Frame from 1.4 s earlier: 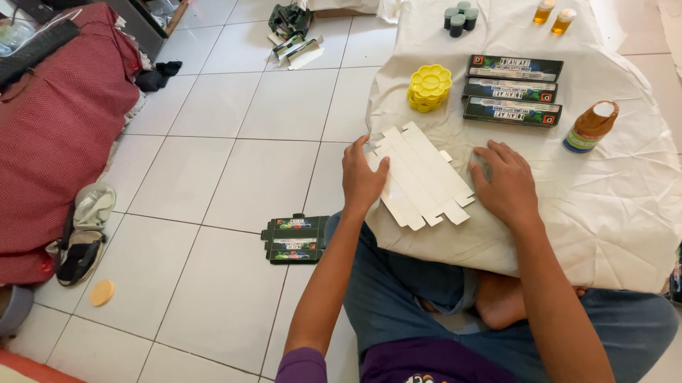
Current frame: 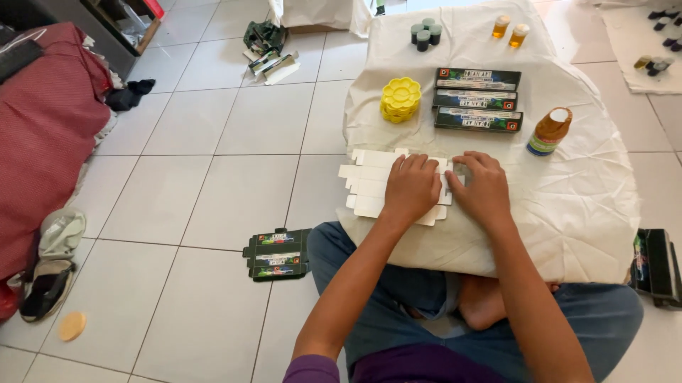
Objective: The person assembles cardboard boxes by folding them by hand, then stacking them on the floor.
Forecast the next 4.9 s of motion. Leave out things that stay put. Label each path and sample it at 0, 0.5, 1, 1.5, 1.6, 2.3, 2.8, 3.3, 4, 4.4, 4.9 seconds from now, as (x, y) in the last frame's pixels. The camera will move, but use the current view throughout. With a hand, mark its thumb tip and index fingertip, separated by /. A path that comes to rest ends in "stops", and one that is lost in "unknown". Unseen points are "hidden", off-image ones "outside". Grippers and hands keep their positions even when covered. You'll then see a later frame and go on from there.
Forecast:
right hand: (448, 171)/(455, 159) (456, 168)/(457, 159) (449, 172)/(446, 154) (442, 175)/(438, 161) (442, 175)/(438, 164) (444, 176)/(445, 169) (441, 178)/(443, 163) (444, 178)/(443, 165) (443, 177)/(445, 167) (441, 177)/(442, 161) (444, 176)/(446, 174)

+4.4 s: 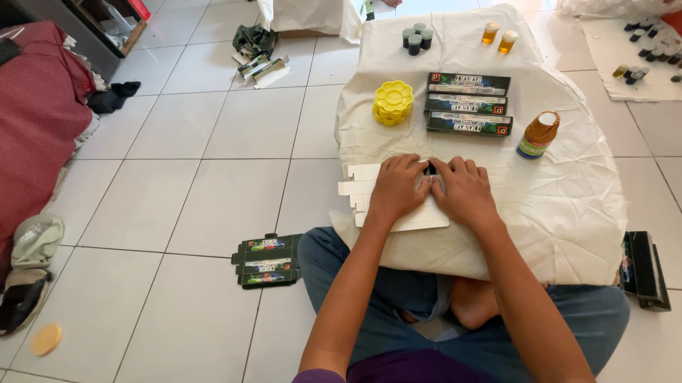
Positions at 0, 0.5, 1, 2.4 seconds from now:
left hand: (428, 180)/(427, 164) (428, 180)/(426, 163) (426, 182)/(426, 164) (421, 165)/(420, 162)

